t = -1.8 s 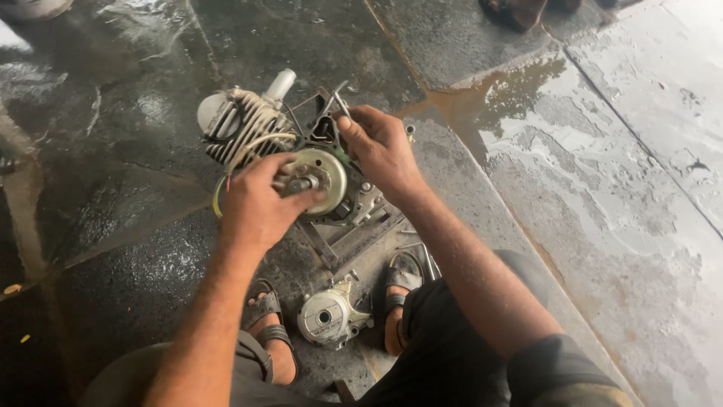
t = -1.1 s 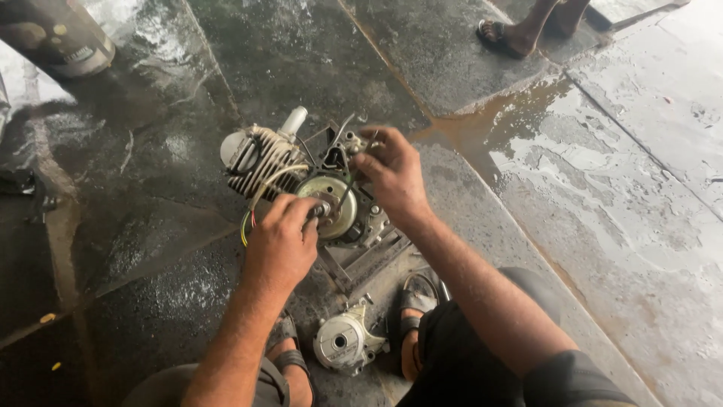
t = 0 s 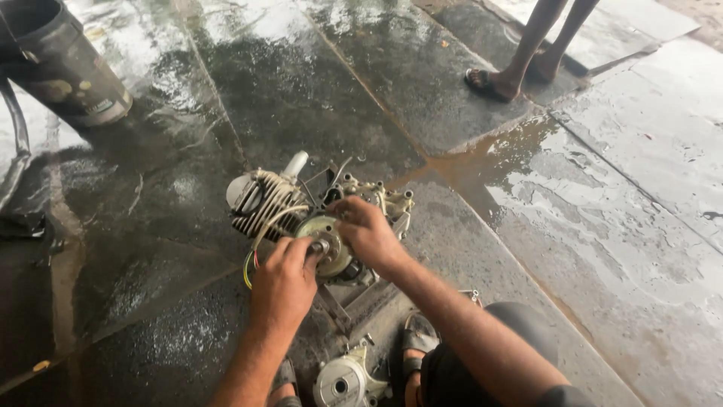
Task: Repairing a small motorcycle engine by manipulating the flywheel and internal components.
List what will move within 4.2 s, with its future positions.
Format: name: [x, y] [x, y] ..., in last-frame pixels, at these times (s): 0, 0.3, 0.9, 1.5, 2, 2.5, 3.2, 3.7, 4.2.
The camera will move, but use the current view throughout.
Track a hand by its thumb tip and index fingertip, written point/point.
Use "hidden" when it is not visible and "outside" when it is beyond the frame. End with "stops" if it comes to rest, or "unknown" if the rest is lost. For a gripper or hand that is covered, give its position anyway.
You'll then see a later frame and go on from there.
metal flywheel puller bolt: [319, 246] [326, 250] [300, 262] [306, 258] [307, 259] [323, 250] [329, 247] stops
left hand: [317, 256]/[309, 241] [317, 265]/[318, 240] [297, 272]/[297, 255] [300, 277]/[296, 257] [308, 268]/[299, 260] [326, 259]/[312, 244] [330, 259]/[320, 247] stops
right hand: [340, 224]/[332, 212] [333, 253]/[322, 236] [300, 275]/[300, 257] [308, 272]/[312, 257] [309, 274]/[307, 262] [323, 266]/[312, 245] [325, 263]/[323, 249] stops

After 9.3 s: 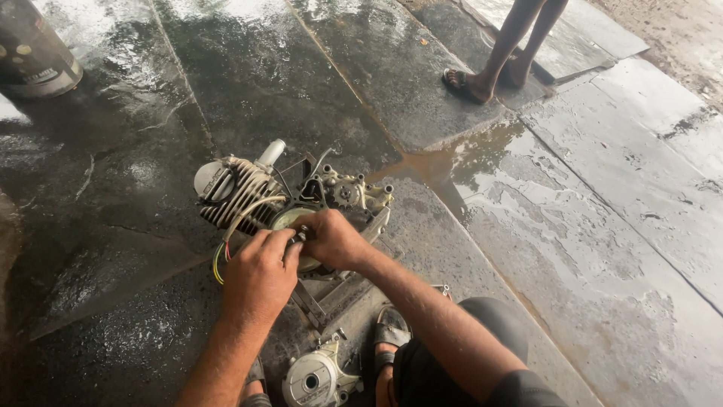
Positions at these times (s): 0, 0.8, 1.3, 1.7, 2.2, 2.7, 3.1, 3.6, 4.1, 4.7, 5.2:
thin steel rod: hidden hidden [251, 355] [205, 373] [230, 375] [234, 327] [228, 348] [219, 381] [228, 332] [226, 348] [226, 350]
metal flywheel puller bolt: [298, 236] [305, 232] [245, 233] stops
left hand: [298, 245]/[289, 233] [298, 240]/[284, 213] [63, 217]/[102, 201] outside/[33, 239] outside/[28, 246] outside/[22, 247] outside/[13, 253] outside/[19, 259] outside/[24, 258] outside/[27, 262] outside/[19, 273]
right hand: [294, 247]/[290, 236] [299, 242]/[296, 225] [240, 381]/[229, 370] [226, 336]/[213, 337] [225, 400]/[211, 395] [231, 327]/[219, 319] [224, 360]/[215, 350] outside/[208, 396] [218, 351]/[213, 341] [217, 372]/[213, 365] [215, 371]/[212, 364]

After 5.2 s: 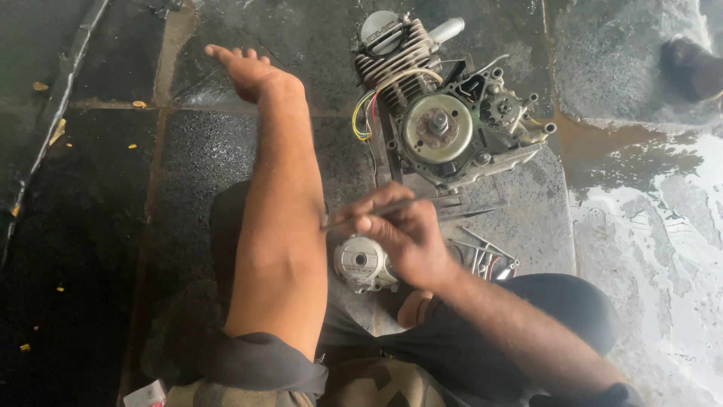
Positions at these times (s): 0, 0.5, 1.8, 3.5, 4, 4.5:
thin steel rod: [376, 211] [376, 230] [179, 3] hidden hidden [268, 7]
left hand: [208, 51]/[237, 51] [201, 60]/[229, 60] outside [299, 37]/[313, 52] [301, 43]/[310, 56] [371, 59]/[361, 56]
right hand: [360, 222]/[359, 215] [352, 245]/[344, 239] outside unknown

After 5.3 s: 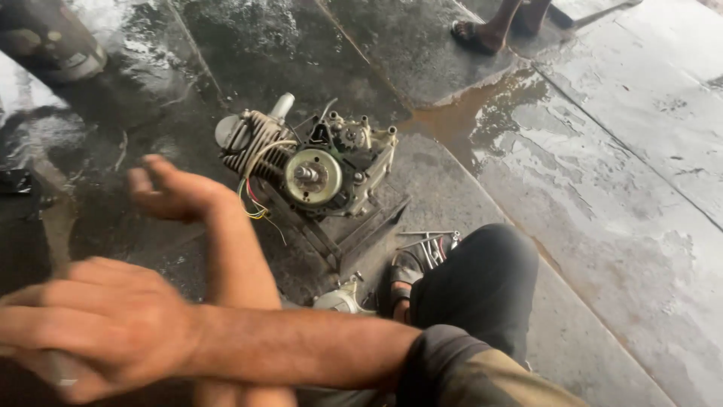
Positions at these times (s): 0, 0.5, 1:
thin steel rod: [59, 364] outside hidden
left hand: [147, 159]/[134, 170] [146, 155]/[117, 172] [81, 142]/[85, 148]
right hand: [34, 345]/[23, 325] [33, 165]/outside [409, 51]/[393, 42]

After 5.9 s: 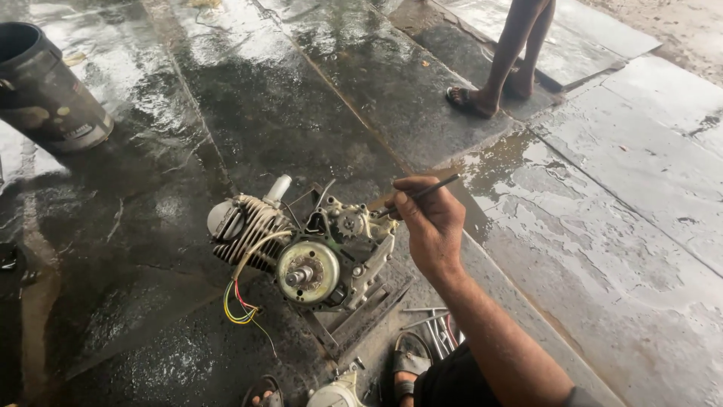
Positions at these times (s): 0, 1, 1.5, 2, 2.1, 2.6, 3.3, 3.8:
thin steel rod: [418, 196] [414, 197] [411, 194] [395, 188] [395, 190] [388, 206] [360, 219] [357, 226]
right hand: [399, 198]/[398, 187] [397, 199]/[396, 188] [393, 195]/[391, 184] [380, 186]/[378, 177] [376, 189]/[375, 181] [370, 210]/[368, 204] [340, 232]/[338, 230] [347, 235]/[337, 246]

